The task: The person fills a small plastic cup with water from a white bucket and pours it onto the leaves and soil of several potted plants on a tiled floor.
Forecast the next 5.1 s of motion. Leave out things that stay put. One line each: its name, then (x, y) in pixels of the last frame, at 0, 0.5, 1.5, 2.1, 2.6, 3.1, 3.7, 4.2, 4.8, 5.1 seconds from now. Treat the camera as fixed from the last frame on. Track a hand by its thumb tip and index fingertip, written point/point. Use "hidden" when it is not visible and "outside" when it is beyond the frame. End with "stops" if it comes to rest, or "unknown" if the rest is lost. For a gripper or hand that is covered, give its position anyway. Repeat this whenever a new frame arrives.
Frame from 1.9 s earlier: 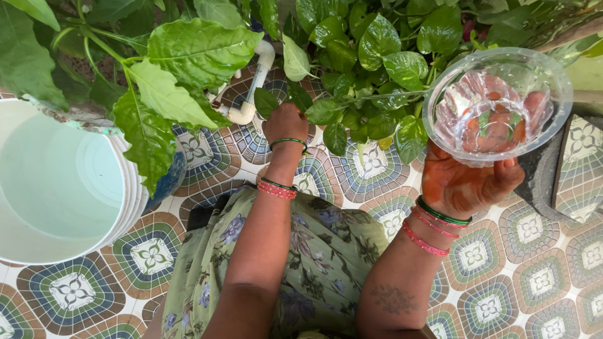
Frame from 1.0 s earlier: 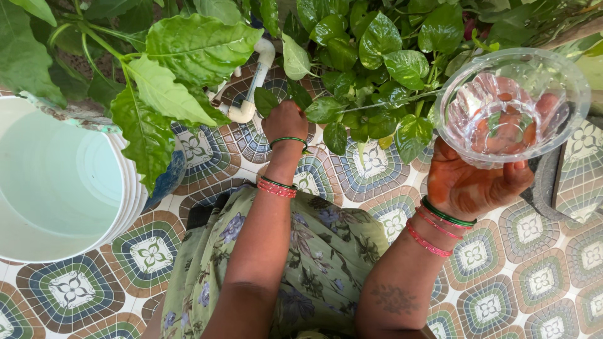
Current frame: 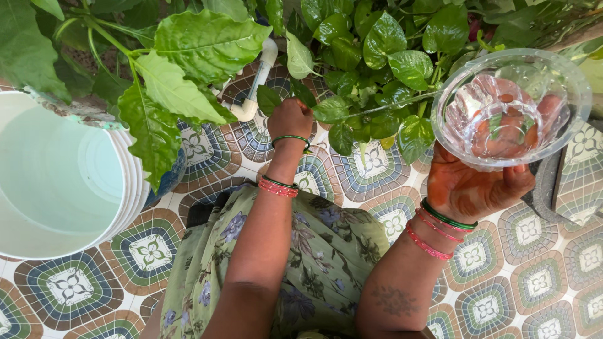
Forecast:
clear plastic cup: (510, 110) (510, 109) (508, 107) (508, 108) (510, 109) (517, 107) (535, 105) stops
right hand: (517, 159)/(539, 107) (515, 159)/(538, 105) (517, 159)/(540, 105) (516, 159)/(540, 105) (517, 160)/(538, 108) (526, 158)/(557, 109) (537, 158)/(562, 125) (546, 148)/(546, 130) stops

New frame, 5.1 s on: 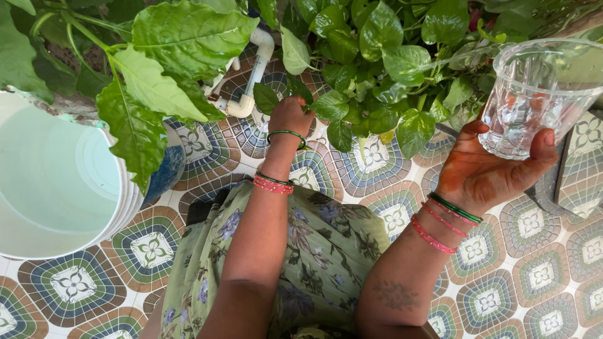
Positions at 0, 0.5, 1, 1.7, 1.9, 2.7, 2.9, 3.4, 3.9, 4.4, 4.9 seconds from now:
clear plastic cup: (539, 98) (541, 100) (541, 100) (533, 96) (531, 95) (528, 86) (529, 86) (534, 90) stops
right hand: (547, 140)/(551, 126) (550, 141)/(554, 119) (551, 141)/(553, 120) (543, 138)/(551, 115) (544, 136)/(546, 114) (534, 131)/(540, 108) (535, 132)/(542, 108) (538, 135)/(548, 107) (541, 135)/(555, 111) stops

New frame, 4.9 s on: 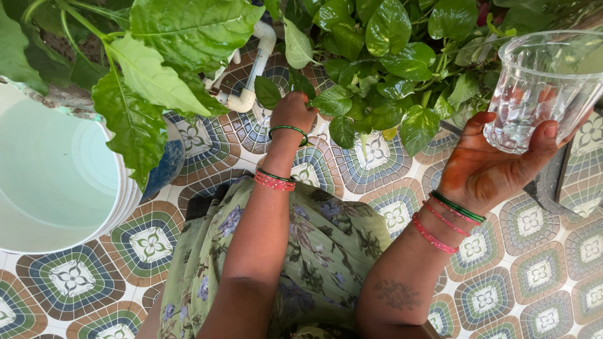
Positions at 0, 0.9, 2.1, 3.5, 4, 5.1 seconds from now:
clear plastic cup: (544, 90) (544, 91) (531, 91) (498, 86) (493, 85) (513, 86)
left hand: (316, 109)/(306, 101) (293, 98)/(292, 90) (332, 107)/(322, 90) (348, 102)/(338, 75) (347, 102)/(336, 73) (318, 94)/(311, 90)
right hand: (549, 133)/(563, 112) (550, 135)/(565, 111) (541, 135)/(561, 110) (503, 140)/(552, 96) (505, 137)/(548, 95) (517, 137)/(558, 105)

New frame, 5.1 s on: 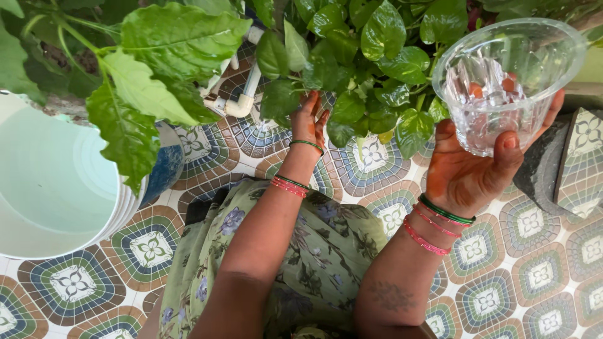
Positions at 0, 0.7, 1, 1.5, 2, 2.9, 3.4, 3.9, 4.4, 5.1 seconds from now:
clear plastic cup: (503, 87) (490, 86) (475, 86) (460, 84) (422, 81) (427, 80) (419, 83) (410, 85) (411, 83) (416, 85)
left hand: (314, 95)/(308, 91) (336, 94)/(335, 85) (331, 89)/(330, 79) (323, 82)/(330, 77) (318, 82)/(327, 78) (314, 82)/(320, 82) (314, 80)/(320, 76) (307, 79)/(313, 74) (304, 79)/(309, 71) (303, 79)/(310, 70)
right hand: (508, 138)/(549, 105) (497, 136)/(542, 96) (485, 135)/(532, 96) (467, 135)/(521, 88) (437, 133)/(486, 83) (440, 131)/(488, 82) (435, 132)/(485, 81) (427, 135)/(475, 85) (428, 134)/(478, 83) (431, 135)/(480, 87)

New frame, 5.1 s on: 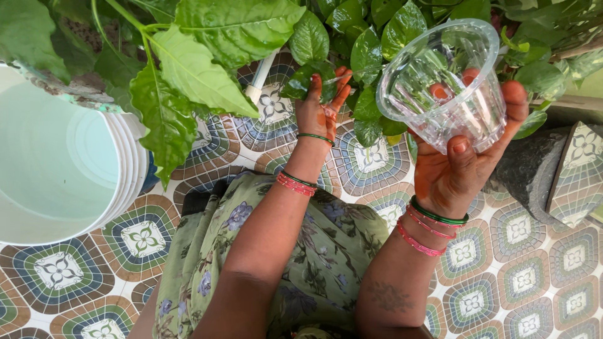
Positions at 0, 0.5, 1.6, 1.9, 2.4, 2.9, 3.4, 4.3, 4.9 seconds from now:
clear plastic cup: (444, 89) (471, 80) (532, 100) (524, 100) (518, 100) (457, 77) (144, 133) (58, 138) (282, 126)
left hand: (316, 75)/(322, 66) (312, 75)/(316, 69) (310, 77)/(311, 73) (301, 74)/(287, 70) (284, 65)/(251, 53) (419, 112)/(398, 44) (166, 166)/(137, 104) (95, 140)/(37, 129) (292, 170)/(286, 92)
right hand: (458, 141)/(508, 97) (480, 126)/(529, 95) (527, 129)/(576, 124) (519, 125)/(573, 122) (509, 120)/(572, 121) (521, 108)/(466, 76) (381, 127)/(377, 99) (371, 133)/(375, 91) (351, 103)/(320, 99)

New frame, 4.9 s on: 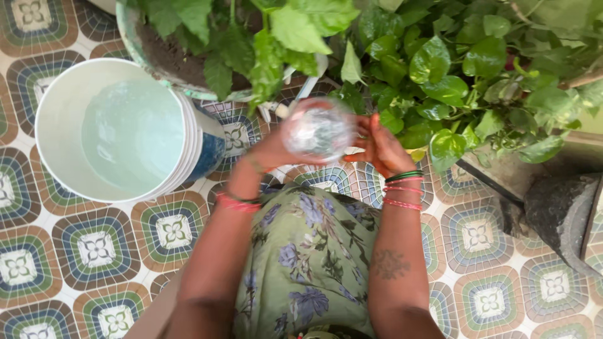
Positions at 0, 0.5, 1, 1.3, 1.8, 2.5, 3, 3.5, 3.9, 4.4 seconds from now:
clear plastic cup: (318, 130) (447, 114) (491, 119) (483, 117) (492, 120) (479, 116) stops
left hand: (322, 166)/(324, 104) (404, 144)/(393, 86) (350, 110)/(343, 87) (370, 114)/(356, 86) (396, 144)/(388, 114) (390, 147)/(375, 116) stops
right hand: (374, 118)/(347, 117) (452, 120)/(420, 102) (500, 142)/(475, 110) (498, 142)/(469, 108) (508, 149)/(477, 119) (505, 137)/(485, 115) (506, 137)/(487, 115) (508, 137)/(480, 111) stops

